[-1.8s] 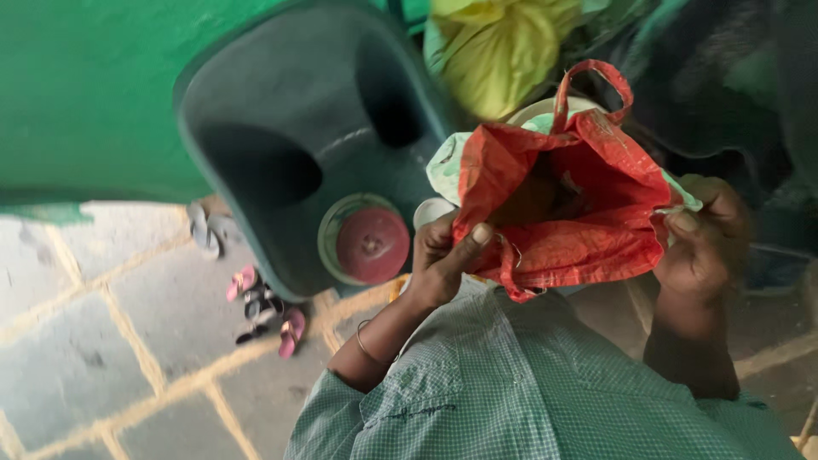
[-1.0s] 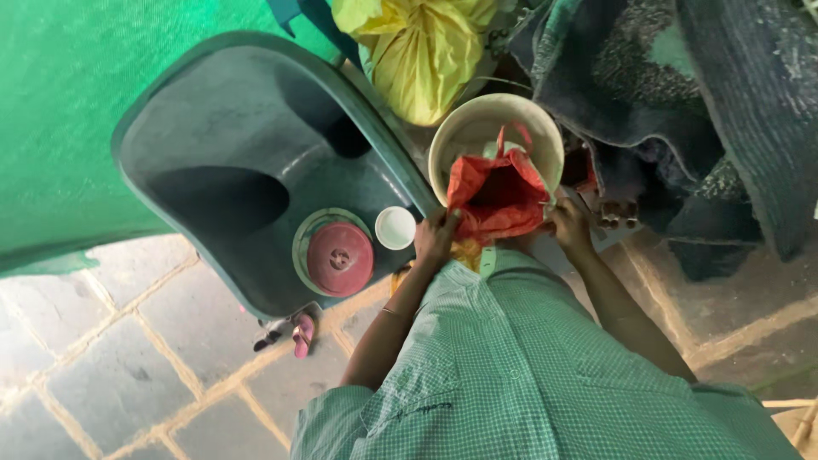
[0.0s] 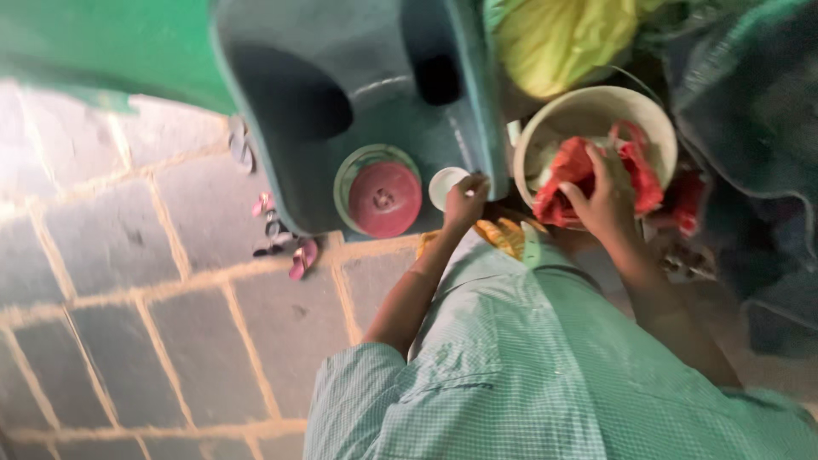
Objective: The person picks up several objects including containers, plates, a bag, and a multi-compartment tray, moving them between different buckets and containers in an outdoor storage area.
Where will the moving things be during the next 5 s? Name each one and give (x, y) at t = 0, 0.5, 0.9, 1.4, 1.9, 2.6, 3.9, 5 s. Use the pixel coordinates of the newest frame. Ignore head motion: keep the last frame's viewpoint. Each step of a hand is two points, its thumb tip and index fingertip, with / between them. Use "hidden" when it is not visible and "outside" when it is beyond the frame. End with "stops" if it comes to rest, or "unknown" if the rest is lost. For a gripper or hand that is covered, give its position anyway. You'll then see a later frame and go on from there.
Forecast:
round maroon lid: (383, 199) (389, 198) (381, 193) (352, 251) (338, 284) (442, 252) (463, 107) (422, 135)
round compartment tray of colored powders: hidden hidden hidden hidden hidden (364, 255) (352, 219) (380, 199)
left hand: (486, 186)/(481, 180) (383, 216)/(382, 231) (365, 216)/(360, 225) (317, 292)/(305, 293) (232, 208)/(310, 184) (285, 182)/(348, 188) (318, 218)/(320, 195) (362, 197)/(351, 196)
right hand: (563, 185)/(589, 144) (464, 220)/(459, 199) (432, 223)/(432, 198) (348, 190)/(357, 171) (299, 225)/(291, 207) (488, 203)/(482, 186) (504, 140)/(521, 129) (556, 184)/(556, 174)

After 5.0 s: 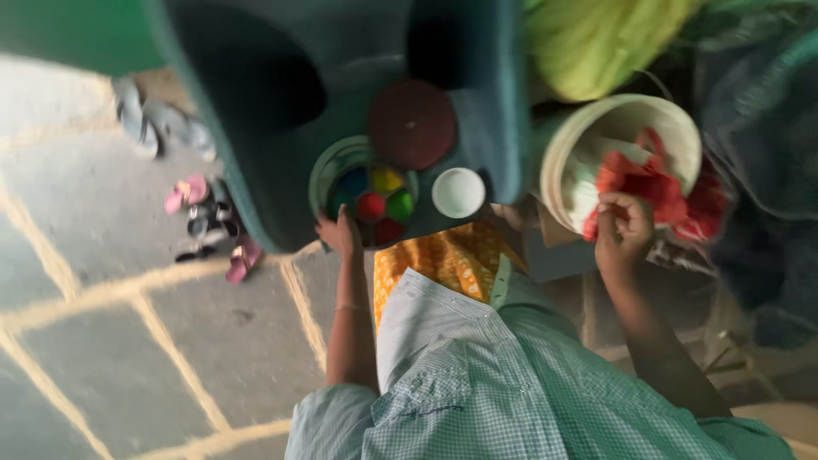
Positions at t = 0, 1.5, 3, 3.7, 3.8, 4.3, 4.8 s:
red woven bag with handles: (635, 192) (613, 205) (593, 205) (609, 202) (622, 208) (631, 203) (631, 203)
small plastic bag of lime-yellow powder: hidden hidden hidden (773, 239) (799, 236) (618, 294) (467, 345)
left hand: (347, 204)/(330, 203) (623, 181)/(617, 175) (606, 179)/(598, 171) (607, 188)/(604, 171) (619, 197)/(619, 172) (541, 223)/(582, 226) (433, 313)/(462, 272)
right hand: (606, 208)/(607, 197) (555, 172)/(544, 165) (561, 192)/(557, 180) (797, 254)/(792, 250) (816, 259)/(812, 254) (652, 318)/(656, 304) (519, 368)/(523, 366)

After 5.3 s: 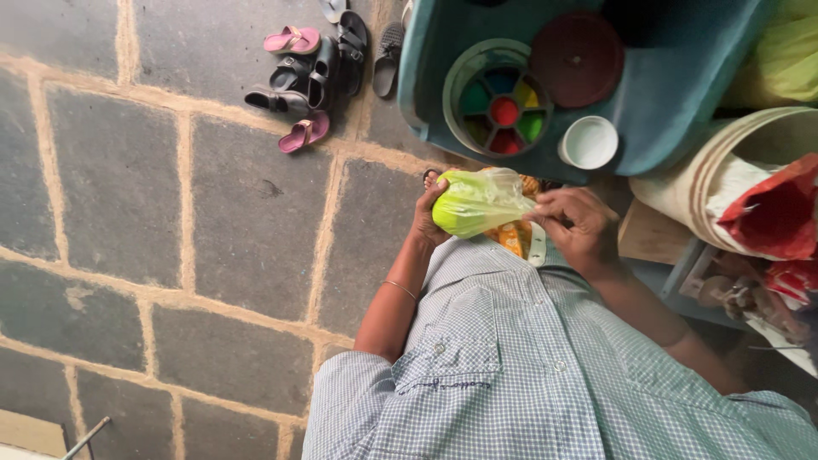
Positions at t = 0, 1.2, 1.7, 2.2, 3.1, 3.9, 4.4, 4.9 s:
red woven bag with handles: (769, 211) (769, 211) (769, 211) (769, 211) (769, 211) (740, 209) hidden hidden
small plastic bag of lime-yellow powder: (477, 203) (463, 213) (470, 212) (529, 107) outside stops
left hand: (444, 183)/(457, 170) (441, 195)/(461, 197) (451, 187)/(469, 185) (460, 116)/(489, 129) (447, 170)/(459, 169) (581, 177)/(584, 179) (618, 181)/(618, 180) (645, 184)/(638, 185)
right hand: (529, 215)/(541, 208) (500, 213)/(497, 204) (506, 209)/(494, 186) (547, 118)/(536, 107) (619, 43)/(621, 30) (743, 204)/(737, 192) unknown

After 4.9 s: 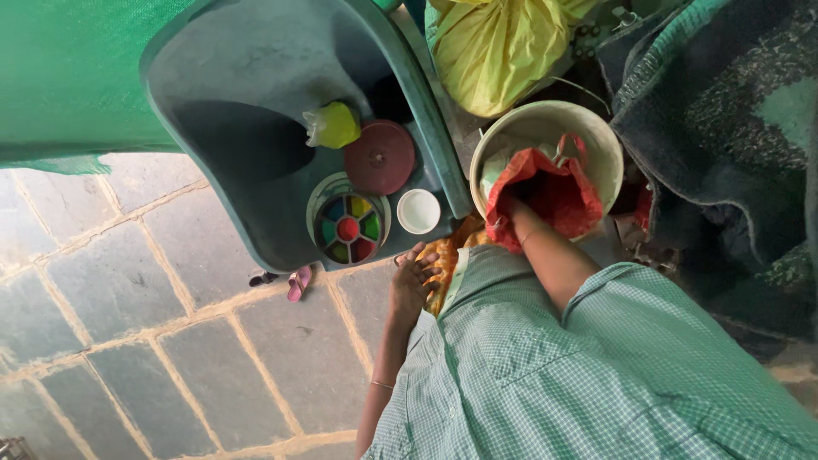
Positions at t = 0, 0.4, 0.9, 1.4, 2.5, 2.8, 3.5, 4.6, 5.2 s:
left hand: (409, 254)/(423, 247) (404, 258)/(418, 250) (393, 281)/(405, 266) (399, 281)/(410, 269) (393, 284)/(407, 271) (404, 272)/(416, 260) (411, 270)/(418, 257) (415, 267)/(425, 262) (417, 267)/(426, 257)

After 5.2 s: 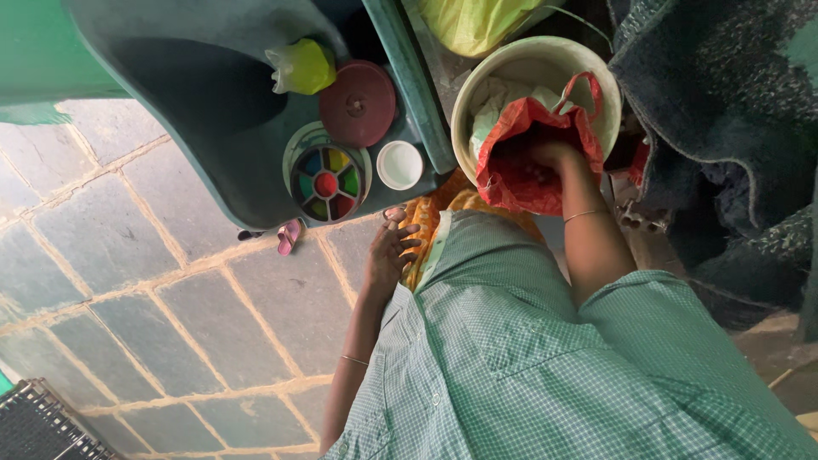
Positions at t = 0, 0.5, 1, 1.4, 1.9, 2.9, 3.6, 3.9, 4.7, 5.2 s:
small plastic bag of teal powder: hidden hidden hidden (504, 184) (342, 329) (236, 347) (180, 351) (182, 349) (214, 353) (254, 320)
left hand: (392, 228)/(403, 217) (393, 227)/(405, 216) (383, 225)/(399, 212) (394, 219)/(409, 204) (380, 230)/(415, 215) (272, 283)/(303, 274) (231, 263)/(251, 258) (227, 260)/(251, 256) (243, 265)/(277, 260) (249, 266)/(283, 260)
right hand: (530, 141)/(533, 139) (513, 135)/(517, 132) (513, 153)/(520, 152) (532, 188)/(529, 171) (431, 320)/(423, 303) (263, 371)/(247, 368) (246, 379)/(206, 368) (256, 361)/(215, 358) (258, 341)/(222, 308) (215, 360)/(191, 320)

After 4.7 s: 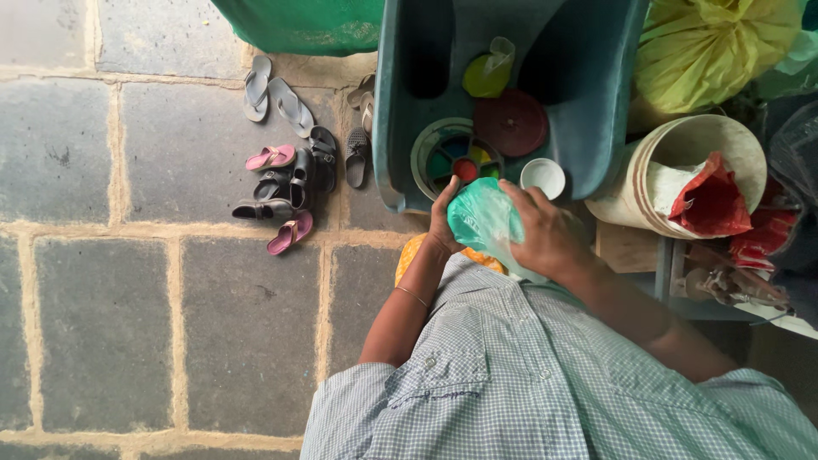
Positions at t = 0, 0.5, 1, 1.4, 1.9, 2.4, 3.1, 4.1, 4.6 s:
small plastic bag of lime-yellow powder: (488, 72) (488, 72) (488, 72) (488, 72) (488, 72) (488, 72) (500, 43) (518, 115) (430, 251)
small plastic bag of teal powder: (487, 220) (499, 216) (512, 194) (546, 109) (519, 117) (530, 109) stops
left hand: (452, 176)/(490, 185) (448, 182)/(487, 190) (465, 159)/(510, 174) (445, 166)/(469, 173) (443, 179)/(465, 184) (435, 186)/(454, 190) (437, 198)/(455, 195) (434, 149)/(481, 121) (412, 249)/(425, 237)
right hand: (503, 238)/(503, 181) (564, 204)/(583, 144) (540, 184)/(543, 169) (558, 120)/(559, 109) (537, 115)/(538, 114) (512, 69)/(516, 31) (515, 32)/(518, 31) (583, 90)/(587, 90) (451, 251)/(451, 244)

